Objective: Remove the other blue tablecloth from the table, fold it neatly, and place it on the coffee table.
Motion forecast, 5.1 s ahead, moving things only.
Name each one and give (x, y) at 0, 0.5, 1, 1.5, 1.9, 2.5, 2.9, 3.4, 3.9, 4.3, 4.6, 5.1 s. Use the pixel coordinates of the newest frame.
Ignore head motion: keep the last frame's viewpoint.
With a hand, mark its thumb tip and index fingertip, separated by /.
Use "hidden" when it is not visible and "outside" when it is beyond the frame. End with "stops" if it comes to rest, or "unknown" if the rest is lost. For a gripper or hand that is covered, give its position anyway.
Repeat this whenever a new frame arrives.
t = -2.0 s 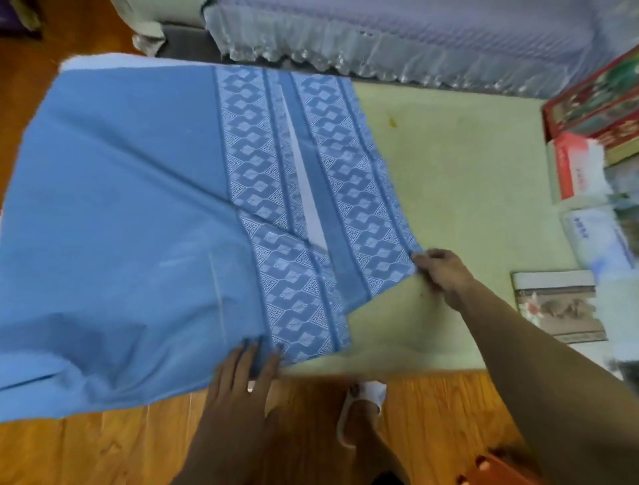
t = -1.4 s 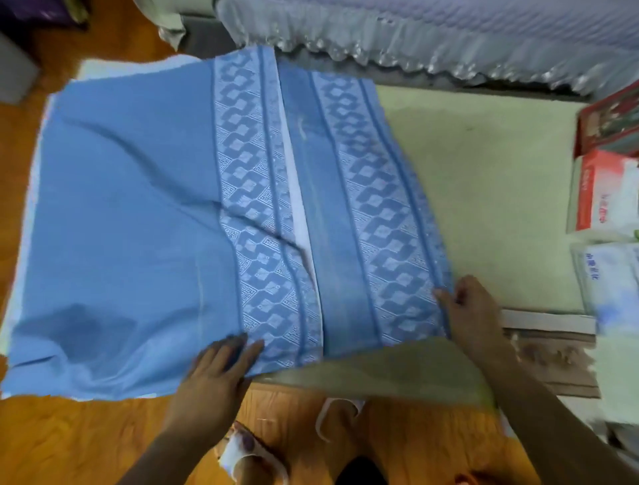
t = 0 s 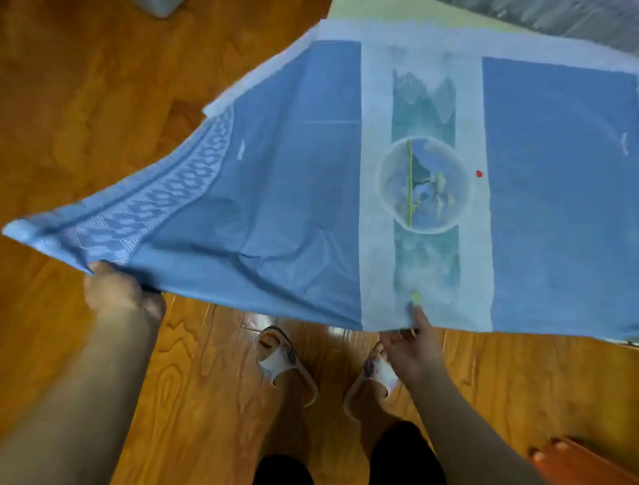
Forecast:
blue patterned tablecloth: (399, 190) (421, 192) outside (584, 207) (582, 214) (543, 192) (579, 150) (565, 162) (558, 149) (547, 150) (557, 146) (525, 176)
left hand: (111, 253)/(117, 242) (94, 242)/(107, 230) outside (594, 337)/(569, 305) (479, 327)/(471, 283) (460, 218)/(450, 207) (566, 67)/(573, 39) (535, 169)/(507, 143) (556, 131)/(533, 106) (543, 119)/(522, 93) (585, 188)/(570, 175) unknown
right hand: (408, 308)/(401, 304) (407, 340)/(413, 342) outside/(606, 241) outside outside outside (619, 197)/(605, 199) (614, 156)/(600, 145) (619, 130)/(624, 113) outside outside outside

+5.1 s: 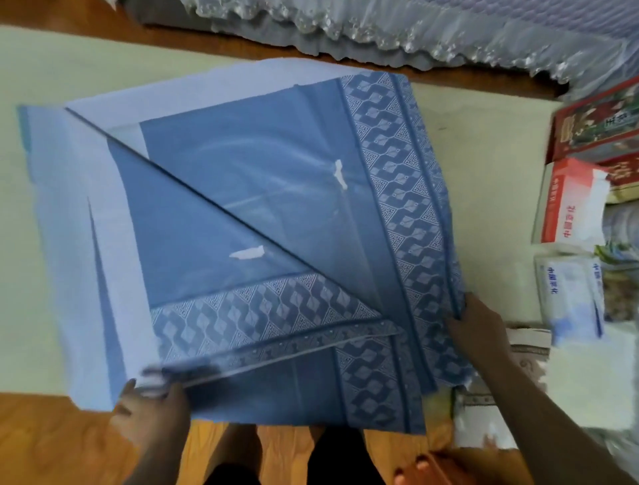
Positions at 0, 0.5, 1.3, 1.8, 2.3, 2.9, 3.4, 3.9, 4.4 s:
blue patterned tablecloth: (255, 245) (236, 268) (203, 279) (244, 216) (236, 188) (238, 176) (237, 172) (236, 173) (218, 199)
right hand: (445, 312)/(456, 308) (423, 334)/(428, 329) (374, 294)/(394, 281) (329, 182)/(348, 154) (330, 138)/(349, 110) (326, 115)/(345, 88) (327, 115)/(346, 87) (327, 115)/(347, 88) (307, 224)/(314, 193)

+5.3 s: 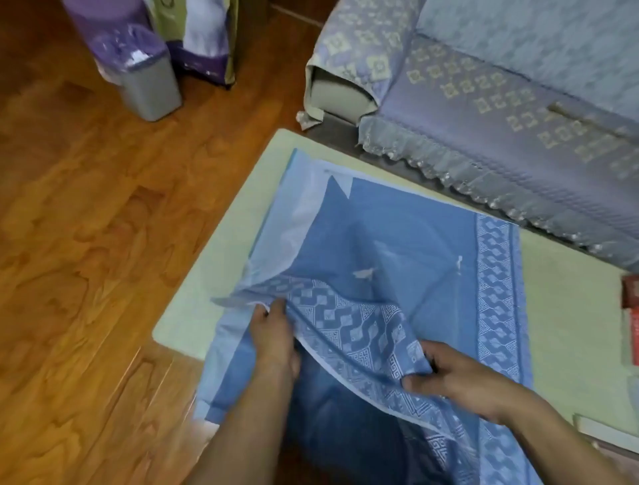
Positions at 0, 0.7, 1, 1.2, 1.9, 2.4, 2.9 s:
blue patterned tablecloth: (374, 310) (239, 233) (224, 217) (215, 224) (190, 192) (194, 186) (193, 184)
left hand: (288, 302)/(289, 298) outside outside (3, 95)/outside (49, 97)/(47, 114) (52, 92)/(45, 110) (50, 91)/(46, 111)
right hand: (407, 387)/(390, 367) (244, 267)/(245, 267) (227, 230)/(247, 222) (232, 201)/(258, 191) (240, 185)/(272, 185) stops

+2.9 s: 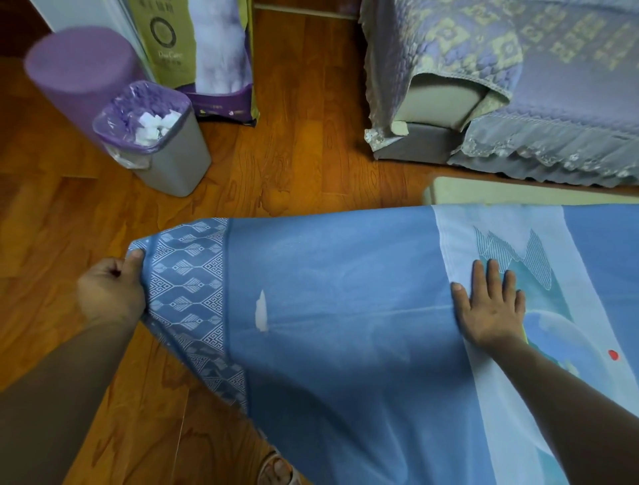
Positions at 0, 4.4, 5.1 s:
blue patterned tablecloth: (419, 325) outside hidden
left hand: (137, 248)/(138, 278) outside outside
right hand: (458, 286)/(480, 264) outside unknown

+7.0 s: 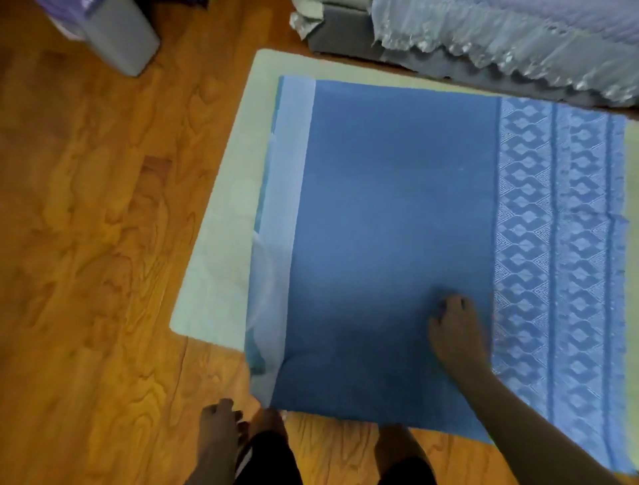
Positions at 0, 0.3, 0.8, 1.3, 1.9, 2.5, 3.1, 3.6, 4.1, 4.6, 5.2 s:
blue patterned tablecloth: (434, 260) (404, 255) (383, 287) (374, 302) (391, 290) (413, 274) (448, 284) (455, 290) (452, 288) (469, 276) (463, 203)
left hand: (227, 393)/(235, 404) (258, 415)/(238, 387) (269, 402)/(246, 383) (231, 395)/(226, 395) (230, 422)/(230, 407) (407, 455)/(411, 399) (439, 420)/(433, 371) (463, 421)/(467, 376) (475, 431)/(477, 386) (497, 323)/(492, 301) (519, 209)/(507, 186)
right hand: (439, 328)/(445, 315) (362, 405)/(366, 361) (359, 411)/(359, 358) (363, 409)/(363, 357) (374, 398)/(371, 361) (563, 403)/(574, 405) (559, 405)/(574, 425) (596, 416)/(600, 431) (607, 424)/(614, 435) outside (621, 185)/(616, 193)

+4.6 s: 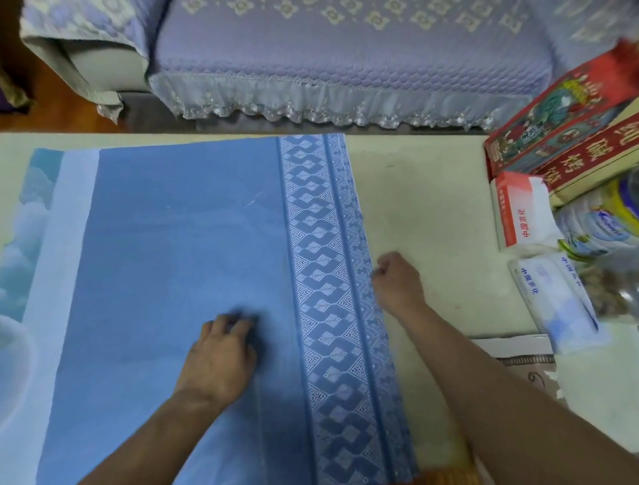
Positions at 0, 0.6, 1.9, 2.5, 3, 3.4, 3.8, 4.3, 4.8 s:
blue patterned tablecloth: (195, 305) (216, 233) (215, 228) (218, 234) (217, 270) (199, 305) (182, 314) (192, 311) (189, 315)
left hand: (245, 347)/(249, 324) (268, 225)/(263, 208) (274, 226)/(271, 207) (281, 229)/(273, 205) (298, 297)/(290, 267) (287, 426)/(280, 385) outside/(255, 450) outside/(258, 480) outside/(252, 451)
right hand: (379, 271)/(378, 267) (351, 185)/(354, 192) (341, 170)/(350, 168) (349, 200)/(358, 211) (356, 214)/(361, 219) (379, 377)/(389, 369) (398, 443)/(413, 445) (392, 444)/(399, 446) (393, 450)/(392, 448)

